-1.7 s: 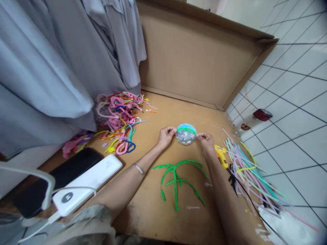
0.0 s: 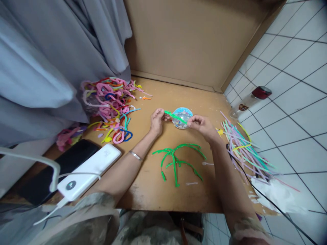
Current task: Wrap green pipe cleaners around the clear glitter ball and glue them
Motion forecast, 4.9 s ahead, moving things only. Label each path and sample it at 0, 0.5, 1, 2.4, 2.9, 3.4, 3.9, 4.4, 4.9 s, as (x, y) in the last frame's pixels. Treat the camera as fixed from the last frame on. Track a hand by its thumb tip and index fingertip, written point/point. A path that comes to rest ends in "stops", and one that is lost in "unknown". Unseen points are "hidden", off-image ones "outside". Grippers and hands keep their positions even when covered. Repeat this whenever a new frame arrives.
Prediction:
short folded green pipe cleaner: (176, 118) (168, 129) (157, 149) stops
long green pipe cleaner: (177, 148) (178, 146) (183, 120) (207, 103) (206, 103) (212, 103) (208, 107) (210, 106) (207, 104)
left hand: (165, 107)/(163, 113) (167, 115)/(162, 117) (170, 128)/(170, 131) (200, 131)/(197, 135) (202, 136)/(196, 140) (202, 135)/(199, 139) (202, 134)/(199, 139) (202, 129)/(195, 135) (185, 112)/(177, 121)
right hand: (187, 124)/(188, 125) (183, 146)/(178, 147) (186, 123)/(183, 122) (204, 101)/(203, 100) unknown

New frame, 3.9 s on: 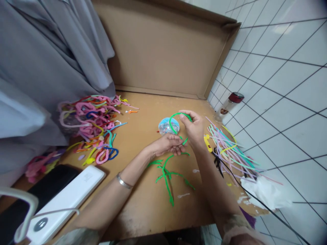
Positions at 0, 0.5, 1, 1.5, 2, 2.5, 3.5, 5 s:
long green pipe cleaner: (188, 116) (189, 115) (186, 113) (182, 111) (179, 113) (186, 117) (171, 98) (151, 120)
left hand: (186, 142)/(185, 147) (186, 138)/(180, 144) (168, 123)/(162, 132) (160, 117)/(156, 126) (162, 119)/(157, 128) (169, 129)/(165, 135) (170, 117)/(169, 128) (140, 102)/(139, 109)
right hand: (180, 115)/(179, 113) (181, 114)/(180, 113) (182, 114)/(184, 116) (198, 105)/(197, 113) (191, 110)/(191, 115) (203, 106)/(204, 111) (170, 118)/(169, 125) (163, 129)/(169, 132)

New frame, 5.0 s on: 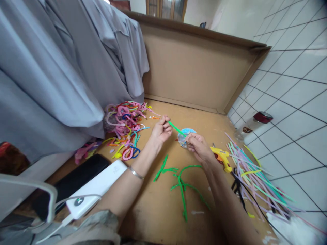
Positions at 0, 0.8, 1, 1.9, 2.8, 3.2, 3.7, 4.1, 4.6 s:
long green pipe cleaner: (177, 129) (179, 127) (179, 127) (180, 129) (174, 128) (172, 128) (177, 129) (186, 135) (195, 130)
left hand: (168, 112)/(166, 118) (171, 114)/(173, 109) (167, 111)/(174, 110) (170, 117)/(171, 117) (163, 111)/(164, 117) (161, 111)/(162, 117) (168, 113)/(167, 120) (185, 125)/(189, 122) (195, 130)/(193, 139)
right hand: (186, 139)/(191, 143) (191, 137)/(200, 143) (191, 137)/(199, 143) (191, 137)/(199, 144) (184, 141)/(191, 144) (180, 139)/(187, 145) (186, 138)/(195, 144) (188, 140)/(195, 143) (207, 125)/(204, 134)

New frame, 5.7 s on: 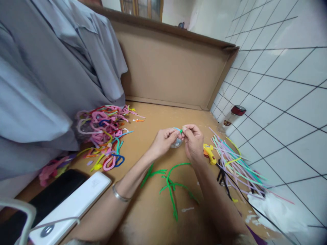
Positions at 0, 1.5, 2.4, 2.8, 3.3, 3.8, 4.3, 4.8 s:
long green pipe cleaner: (181, 133) (169, 137) (171, 137) (173, 139) (169, 136) (173, 132) (169, 135) (156, 124)
left hand: (182, 132)/(180, 140) (169, 120)/(171, 121) (171, 121)/(173, 120) (169, 122)/(169, 121) (166, 120)/(165, 123) (166, 118)/(171, 119) (165, 118)/(165, 121) (141, 106)/(141, 110)
right hand: (183, 127)/(185, 129) (167, 134)/(167, 140) (169, 133)/(167, 138) (170, 132)/(168, 138) (167, 134)/(165, 140) (172, 133)/(168, 137) (168, 133)/(166, 139) (172, 130)/(166, 138)

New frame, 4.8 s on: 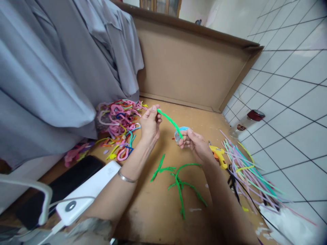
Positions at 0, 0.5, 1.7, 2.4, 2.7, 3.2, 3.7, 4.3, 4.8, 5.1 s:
right hand: (188, 129)/(179, 136) (178, 136)/(181, 144) (179, 138)/(180, 146) (179, 137)/(183, 144) (178, 137)/(182, 144) (183, 132)/(184, 141) (184, 131)/(185, 139) (193, 126)/(185, 139) (187, 129)/(188, 140) (192, 127)/(193, 136)

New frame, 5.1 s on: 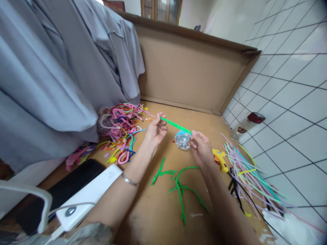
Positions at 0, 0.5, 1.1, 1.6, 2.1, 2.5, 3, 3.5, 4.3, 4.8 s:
long green pipe cleaner: (176, 126) (181, 125) (179, 125) (186, 129) (181, 153) (177, 156) (180, 157) stops
left hand: (162, 112)/(162, 114) (164, 115)/(165, 114) (162, 115)/(163, 116) (171, 125)/(169, 126) (167, 145)/(164, 150) (163, 150)/(162, 151) (166, 151)/(165, 154) (166, 153)/(171, 153) (173, 155)/(170, 156) (177, 157)/(178, 156)
right hand: (193, 130)/(193, 140) (198, 128)/(200, 137) (197, 131)/(198, 138) (200, 129)/(202, 137) (194, 154)/(198, 159) (191, 160)/(190, 164) (195, 159)/(193, 162) (192, 159)/(188, 160) (190, 162)/(186, 161) (188, 160)/(185, 160)

